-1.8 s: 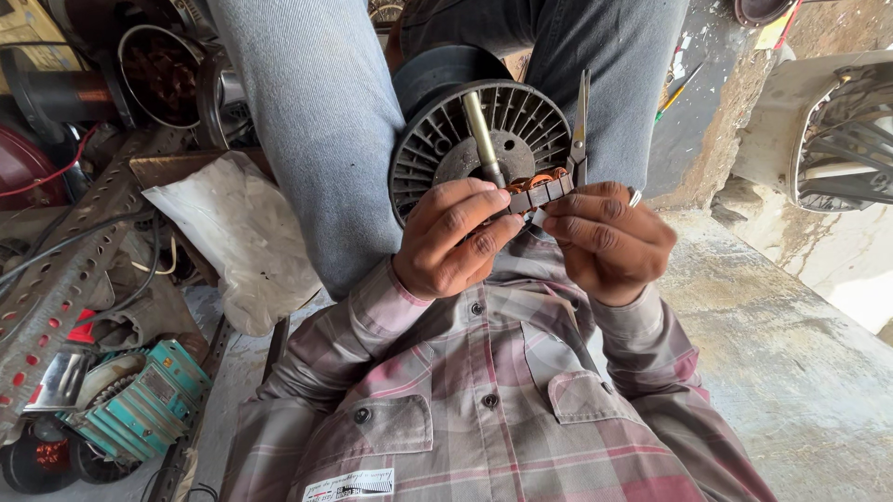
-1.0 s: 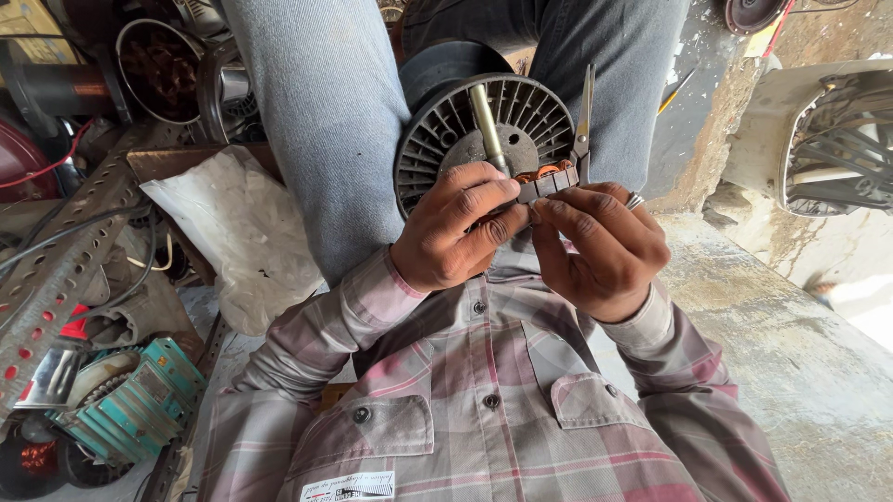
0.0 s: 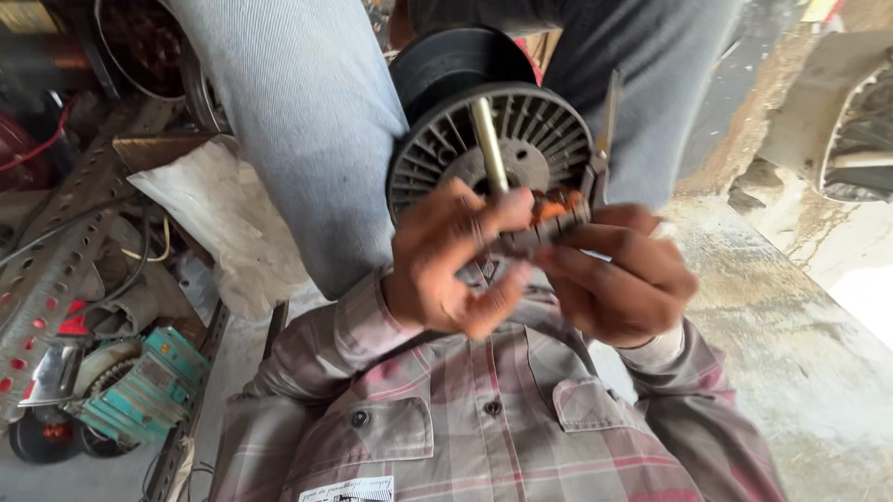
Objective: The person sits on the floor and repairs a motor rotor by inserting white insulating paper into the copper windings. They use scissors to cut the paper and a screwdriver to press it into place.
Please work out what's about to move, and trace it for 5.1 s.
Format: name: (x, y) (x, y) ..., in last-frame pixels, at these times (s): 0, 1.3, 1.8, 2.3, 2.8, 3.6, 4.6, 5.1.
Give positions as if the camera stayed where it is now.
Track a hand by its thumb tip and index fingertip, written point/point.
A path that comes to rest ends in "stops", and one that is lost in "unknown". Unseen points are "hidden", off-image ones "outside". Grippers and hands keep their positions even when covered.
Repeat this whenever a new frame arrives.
copper-wound motor rotor with shaft: (527, 224) (514, 222) (509, 209) stops
small white insulating paper piece: hidden hidden hidden (496, 291) (522, 337) (521, 338) (539, 352) (550, 297)
left hand: (518, 263)/(517, 193) (471, 255)/(459, 216) (393, 254)/(386, 247) (493, 314)/(483, 306) (523, 368)/(515, 354) (527, 362)/(514, 345) (542, 380)/(534, 372) (545, 314)/(537, 298)
right hand: (541, 249)/(542, 249) (557, 259)/(568, 253) (454, 222)/(439, 210) (507, 281)/(504, 277) (536, 326)/(526, 315) (529, 322)/(532, 326) (547, 333)/(546, 320) (557, 296)/(556, 298)

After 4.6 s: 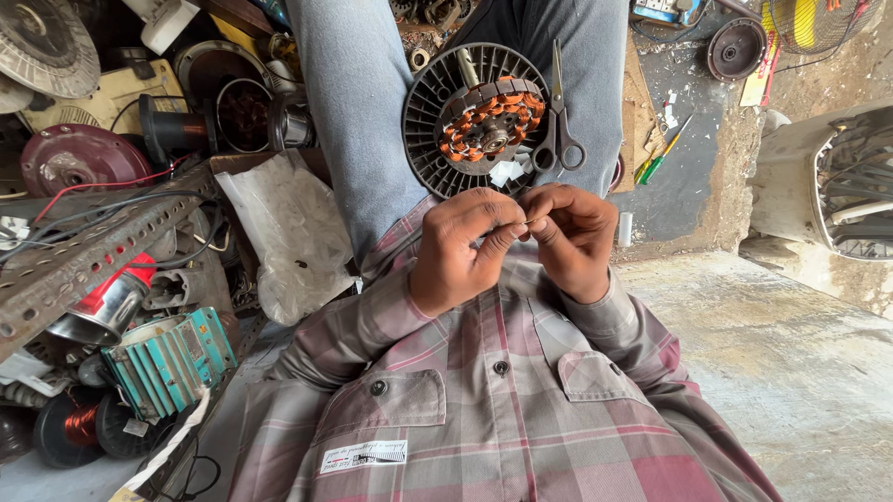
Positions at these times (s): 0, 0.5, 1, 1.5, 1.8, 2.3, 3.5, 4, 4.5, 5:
copper-wound motor rotor with shaft: (491, 121) (491, 121) (501, 120) (506, 121) (504, 118) (502, 112) (490, 112) (490, 97) (479, 98) (483, 84)
small white insulating paper piece: (526, 223) (529, 180) (523, 131) (519, 137) (514, 131) (512, 127) (507, 127) hidden hidden hidden
left hand: (526, 224)/(518, 218) (526, 189)/(519, 179) (493, 153)/(494, 136) (509, 166)/(511, 143) (509, 162)/(513, 139) (502, 153)/(512, 129) (499, 129)/(499, 58) (517, 144)/(482, 70) (513, 120)/(487, 86) (502, 157)/(483, 107)
right hand: (534, 221)/(534, 216) (538, 188)/(534, 179) (527, 128)/(532, 125) (532, 140)/(528, 129) (521, 136)/(522, 122) (519, 126)/(522, 118) (519, 130)/(514, 116) (529, 144)/(543, 138) (526, 159)/(556, 151) (561, 119)/(572, 100)

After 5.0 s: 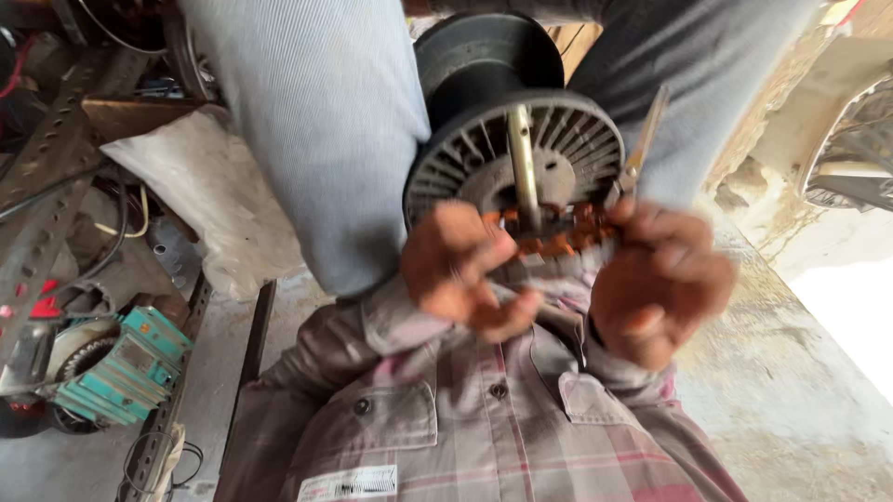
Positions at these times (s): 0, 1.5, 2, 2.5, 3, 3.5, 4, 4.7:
copper-wound motor rotor with shaft: (544, 234) (512, 207) stops
dark-handled scissors: (628, 174) (605, 152) (556, 265) (532, 279) (533, 287) (535, 293) (530, 280) (527, 285)
left hand: (540, 291)/(541, 304) (519, 216)/(515, 208) (500, 251)/(505, 233) (512, 274)/(510, 266) (509, 281)/(510, 277) (516, 282)/(515, 275) (503, 271)/(497, 268) (506, 269)/(500, 261)
right hand: (637, 307)/(658, 263) (600, 204)/(625, 184) (524, 315)/(551, 279) (507, 328)/(530, 287) (506, 335)/(537, 300) (509, 342)/(538, 305) (508, 328)/(539, 294) (497, 332)/(529, 292)

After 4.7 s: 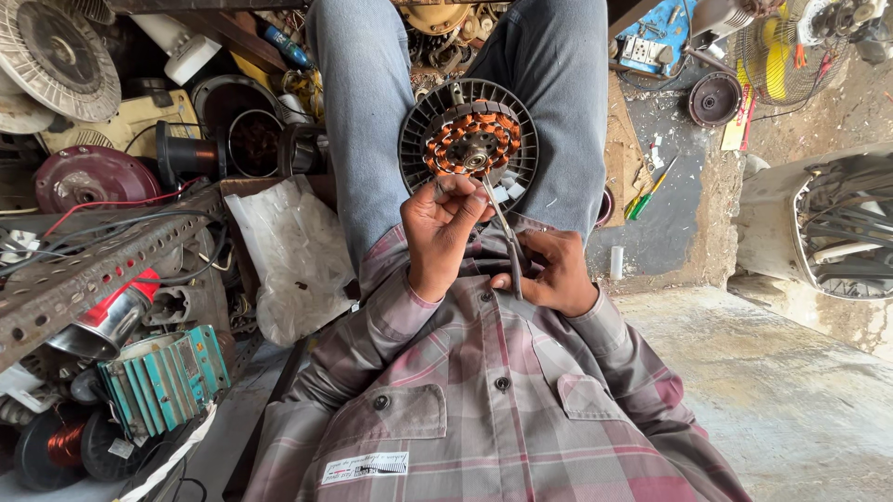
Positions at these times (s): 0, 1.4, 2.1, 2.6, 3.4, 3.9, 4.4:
dark-handled scissors: (508, 234) (552, 238) (564, 190) (554, 213) (512, 234) (518, 235) (519, 232)
small white insulating paper piece: (484, 188) (463, 200) hidden hidden hidden hidden hidden
left hand: (480, 195)/(474, 190) (464, 202)/(460, 201) (486, 212)/(487, 191) (487, 203)/(477, 198) (488, 190)/(483, 185) (494, 194)/(486, 192) (495, 194)/(489, 190)
right hand: (493, 283)/(516, 255) (532, 256)/(542, 243) (538, 231)/(553, 221) (532, 235)/(547, 222) (498, 282)/(517, 255) (507, 281)/(520, 252) (509, 279)/(534, 261)

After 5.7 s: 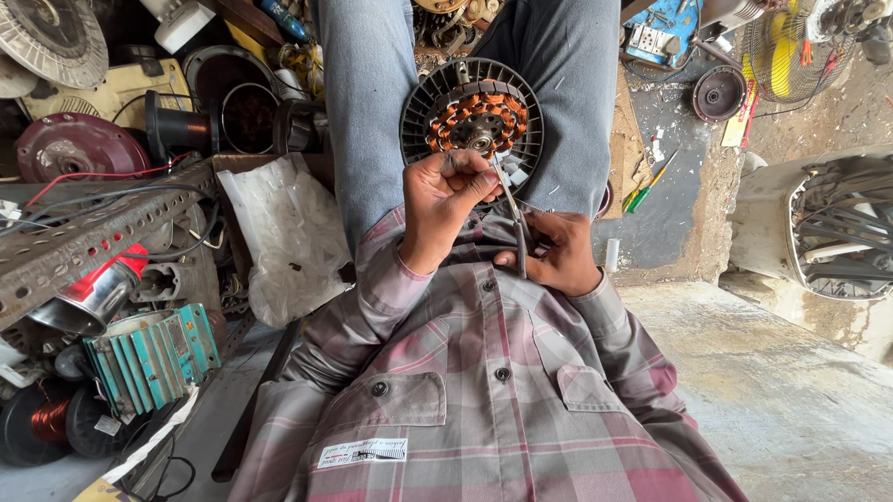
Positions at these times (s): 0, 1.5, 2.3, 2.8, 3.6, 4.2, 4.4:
dark-handled scissors: (515, 215) (578, 174) (561, 178) stops
left hand: (493, 174)/(487, 172) (451, 199)/(445, 190) (484, 188)/(491, 171) (479, 184)/(489, 173) (484, 186)/(486, 176) stops
right hand: (497, 262)/(524, 236) (547, 216)/(563, 206) (530, 216)/(549, 207) stops

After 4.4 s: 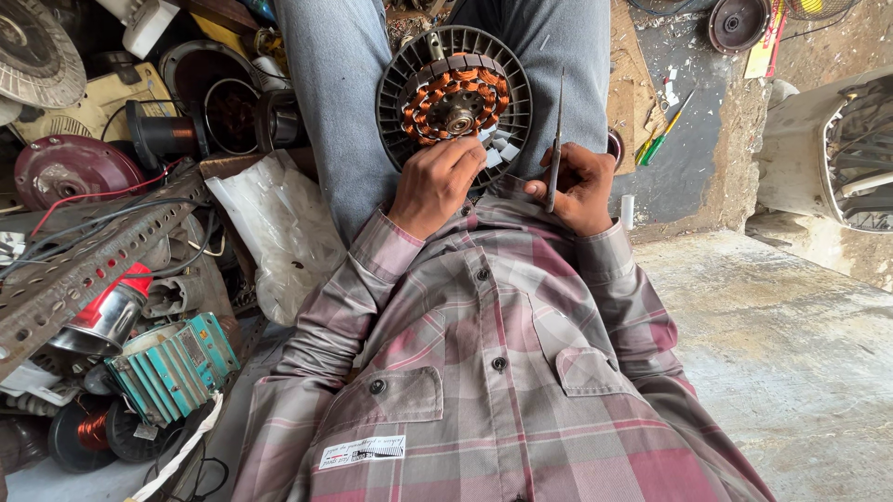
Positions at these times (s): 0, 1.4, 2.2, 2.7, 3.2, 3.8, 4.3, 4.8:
dark-handled scissors: (557, 144) (503, 206) (502, 210) (506, 209) (515, 197) (500, 201) (501, 200) (568, 182)
small white insulating paper piece: (484, 137) (469, 165) (474, 174) (474, 170) (474, 149) (472, 160) (472, 161) hidden
left hand: (482, 165)/(480, 156) (460, 172)/(460, 166) (466, 176)/(465, 165) (469, 176)/(469, 169) (463, 165)/(469, 154) (465, 166)/(463, 160) (471, 167)/(471, 169) (448, 170)/(442, 165)
right hand: (525, 187)/(547, 171) (497, 258)/(509, 222) (490, 264)/(520, 235) (493, 258)/(523, 235) (491, 243)/(518, 222) (482, 252)/(500, 219) (480, 251)/(502, 219) (528, 203)/(555, 194)

